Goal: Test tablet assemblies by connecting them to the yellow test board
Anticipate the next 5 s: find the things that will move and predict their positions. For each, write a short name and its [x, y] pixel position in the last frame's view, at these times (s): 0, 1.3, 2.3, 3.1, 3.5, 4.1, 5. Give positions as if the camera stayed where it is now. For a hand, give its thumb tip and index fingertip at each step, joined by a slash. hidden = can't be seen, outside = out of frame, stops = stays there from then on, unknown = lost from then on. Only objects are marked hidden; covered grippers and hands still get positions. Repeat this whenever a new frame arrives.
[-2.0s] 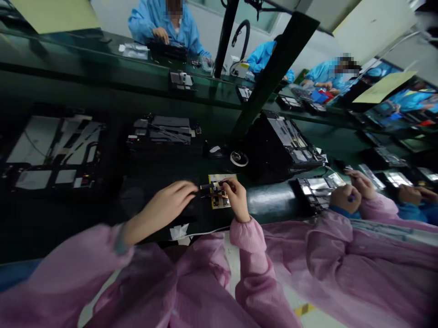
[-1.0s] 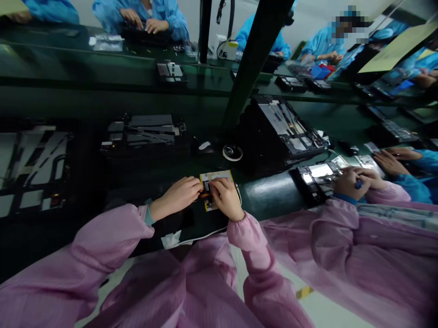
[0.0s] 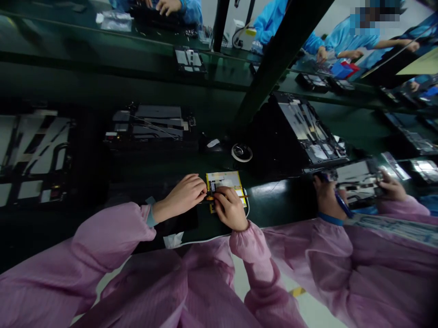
test board's orange ribbon connector cable: [210, 197] [211, 197] [210, 194] [236, 204] [230, 207] [217, 207] [214, 207]
left hand: [206, 193]/[204, 195] [206, 192]/[205, 195] [207, 194]/[209, 191] [224, 222]/[227, 222] [217, 209]/[219, 209] [208, 206]/[209, 209] [207, 208]/[209, 207]
right hand: [217, 201]/[211, 197] [217, 201]/[210, 197] [214, 203]/[212, 197] [241, 205]/[239, 200] [233, 201]/[227, 200] [215, 206]/[212, 207] [213, 206]/[209, 207]

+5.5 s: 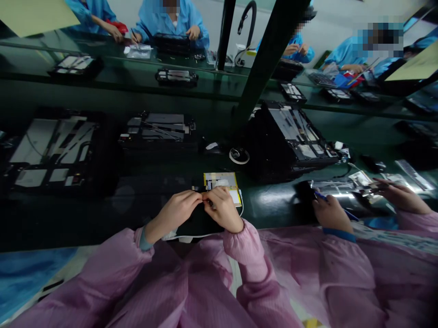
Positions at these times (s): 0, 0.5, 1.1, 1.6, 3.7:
black touchscreen tablet assembly: [156, 202] [156, 202] [156, 202] [164, 183] [155, 182]
test board's orange ribbon connector cable: [205, 198] [214, 195] stops
left hand: [199, 199]/[202, 203] [199, 201]/[203, 193] [145, 219]/[127, 196] [129, 188]/[125, 173] [193, 241]/[201, 238]
right hand: [205, 200]/[201, 203] [224, 183]/[221, 180] [226, 185]/[224, 173] [211, 205]/[201, 193] [169, 168]/[168, 170]

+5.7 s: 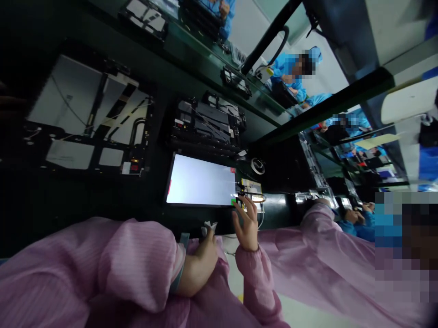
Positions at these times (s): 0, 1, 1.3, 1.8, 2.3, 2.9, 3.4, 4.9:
test board's orange ribbon connector cable: [250, 195] [250, 195] [250, 195] [250, 195] [250, 195] [241, 193] [240, 190] [235, 189]
left hand: [203, 253]/[207, 247] [203, 254]/[204, 251] [203, 256]/[204, 251] [241, 224]/[250, 198] [243, 173]/[236, 166] [240, 168]/[232, 170] [237, 166]/[233, 169] [226, 163]/[221, 154]
right hand: [238, 212]/[234, 202] [212, 215]/[207, 202] [212, 215]/[209, 202] [265, 213]/[262, 208] [276, 218]/[272, 212] [245, 192]/[240, 190] [246, 190]/[241, 189] [242, 188]/[238, 187]

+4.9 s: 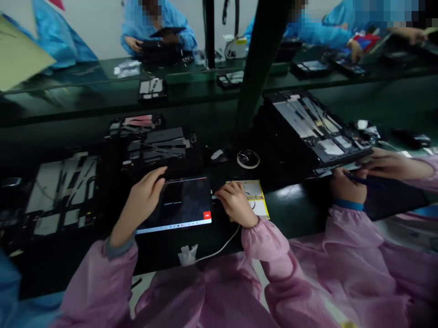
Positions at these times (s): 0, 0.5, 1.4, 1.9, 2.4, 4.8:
test board's orange ribbon connector cable: [216, 198] [220, 192] [228, 197] [233, 200] [233, 200] hidden
left hand: [165, 181]/[169, 171] [118, 210]/[122, 197] [127, 195]/[138, 190] [133, 194]/[139, 192] [123, 191]/[137, 188] unknown
right hand: [219, 195]/[214, 195] [220, 192]/[215, 193] [214, 205]/[211, 203] [267, 191]/[267, 188] [199, 147]/[202, 141] [213, 195]/[215, 197]

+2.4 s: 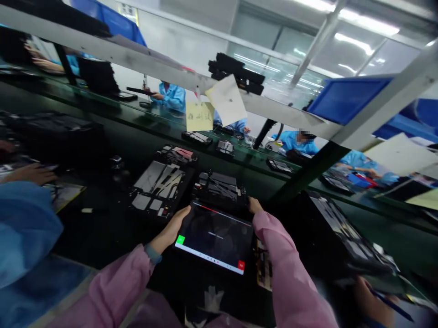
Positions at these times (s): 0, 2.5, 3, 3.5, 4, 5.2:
right hand: [241, 200]/[243, 197] [252, 246]/[253, 249] [252, 244]/[252, 245] [248, 241]/[253, 237] [250, 245]/[248, 242] [253, 248]/[248, 241]

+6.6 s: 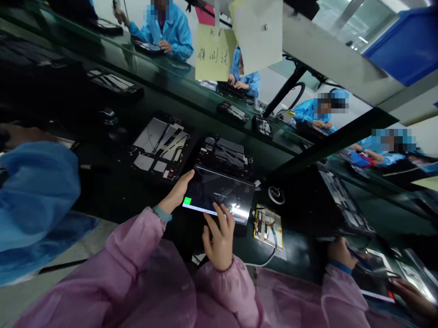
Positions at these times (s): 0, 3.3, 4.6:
right hand: [208, 227]/[203, 214] [266, 235]/[271, 224] [268, 220]/[270, 216]

